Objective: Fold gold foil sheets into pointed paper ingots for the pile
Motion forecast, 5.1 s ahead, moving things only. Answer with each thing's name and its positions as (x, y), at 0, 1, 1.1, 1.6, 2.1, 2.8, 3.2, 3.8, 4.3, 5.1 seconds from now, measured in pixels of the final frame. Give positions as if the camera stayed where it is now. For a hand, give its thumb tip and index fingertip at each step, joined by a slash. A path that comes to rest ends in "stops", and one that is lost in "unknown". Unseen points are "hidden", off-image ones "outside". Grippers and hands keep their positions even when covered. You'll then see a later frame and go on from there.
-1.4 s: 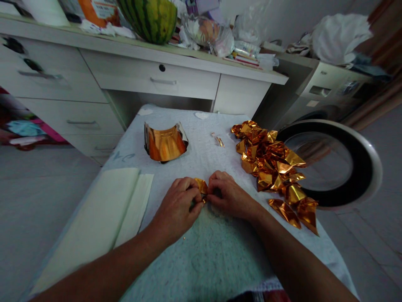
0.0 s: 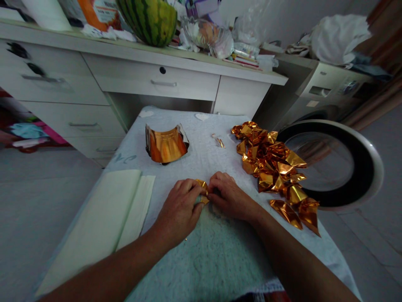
folded gold foil sheet: (203, 190) (203, 191) (203, 190) (203, 189) (204, 191) (203, 190) (203, 191) (200, 187) (197, 186) (197, 185)
left hand: (203, 201)/(209, 196) (202, 200)/(207, 196) (202, 200)/(207, 196) (202, 200)/(208, 196) (200, 201)/(207, 196) (200, 201)/(206, 196) (199, 202)/(206, 196) (193, 202)/(203, 184) (183, 192)/(192, 184) (186, 191)/(192, 191)
right hand: (209, 195)/(210, 196) (208, 198)/(209, 197) (207, 198)/(209, 197) (205, 198)/(209, 196) (211, 196)/(209, 197) (205, 198)/(209, 197) (213, 197)/(210, 196) (208, 201)/(204, 202) stops

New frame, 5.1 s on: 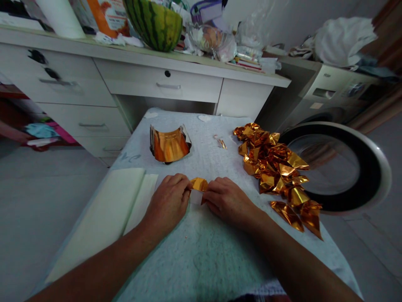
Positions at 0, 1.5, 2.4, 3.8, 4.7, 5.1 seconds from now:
left hand: (188, 190)/(193, 190) (188, 193)/(192, 192) (193, 195)/(194, 197) (189, 191)/(188, 196) (191, 191)/(189, 197) (189, 191)/(191, 187)
right hand: (206, 201)/(204, 204) (209, 197)/(209, 202) (211, 199)/(205, 197) (213, 194)/(214, 193) (212, 189)/(214, 195) (210, 187)/(214, 193)

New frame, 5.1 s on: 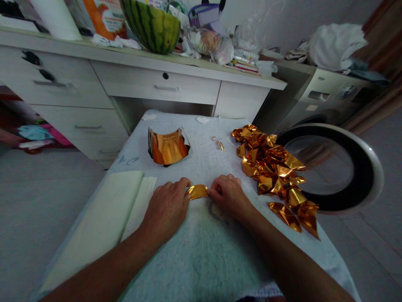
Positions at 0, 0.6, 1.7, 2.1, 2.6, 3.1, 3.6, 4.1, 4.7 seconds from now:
left hand: (188, 193)/(190, 189) (186, 195)/(192, 192) (192, 213)/(204, 197) (196, 209)/(209, 198) (194, 211)/(208, 196) (195, 210)/(209, 197) (183, 213)/(192, 210) (183, 199)/(182, 202) (176, 198)/(183, 199)
right hand: (209, 189)/(213, 195) (208, 189)/(213, 194) (208, 188)/(214, 189) (211, 186)/(213, 188) (203, 183)/(214, 188) (212, 188)/(206, 187) (205, 192)/(204, 191) (195, 196)/(201, 190) (187, 198)/(200, 189)

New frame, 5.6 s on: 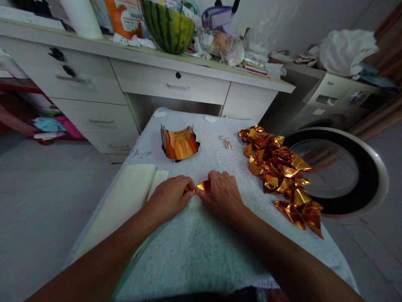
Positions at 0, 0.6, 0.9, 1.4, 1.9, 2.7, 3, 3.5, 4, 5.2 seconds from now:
left hand: (191, 193)/(192, 194) (192, 192)/(192, 193) (188, 191)/(193, 190) (196, 193)/(200, 193) (193, 203)/(202, 194) (193, 204)/(203, 199) (199, 203)/(204, 201) (209, 212)/(214, 192) (209, 211)/(213, 192) (197, 191)/(202, 192)
right hand: (197, 188)/(209, 185) (199, 189)/(209, 184) (202, 190)/(209, 182) (204, 189)/(209, 181) (209, 186)/(211, 181) (217, 188)/(221, 178) (221, 188)/(222, 178) (215, 180)/(216, 176) (208, 177)/(215, 177) (210, 179)/(214, 177)

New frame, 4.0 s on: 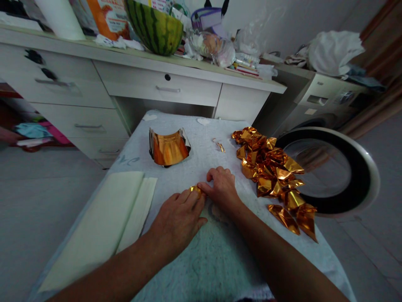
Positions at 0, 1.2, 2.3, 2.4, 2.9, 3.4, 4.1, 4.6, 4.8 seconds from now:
left hand: (201, 218)/(205, 198) (187, 198)/(194, 199) (187, 194)/(194, 193) (189, 194)/(195, 193) (182, 193)/(191, 193) (178, 189)/(184, 191) (182, 187)/(187, 189) (185, 189)/(188, 189) (184, 187)/(186, 186)
right hand: (199, 182)/(208, 181) (203, 184)/(207, 181) (199, 195)/(198, 194) (199, 194)/(198, 194) (208, 187)/(205, 190) (209, 191)/(205, 181) (207, 186)/(206, 184) (207, 183)/(208, 184) (207, 182)/(209, 183)

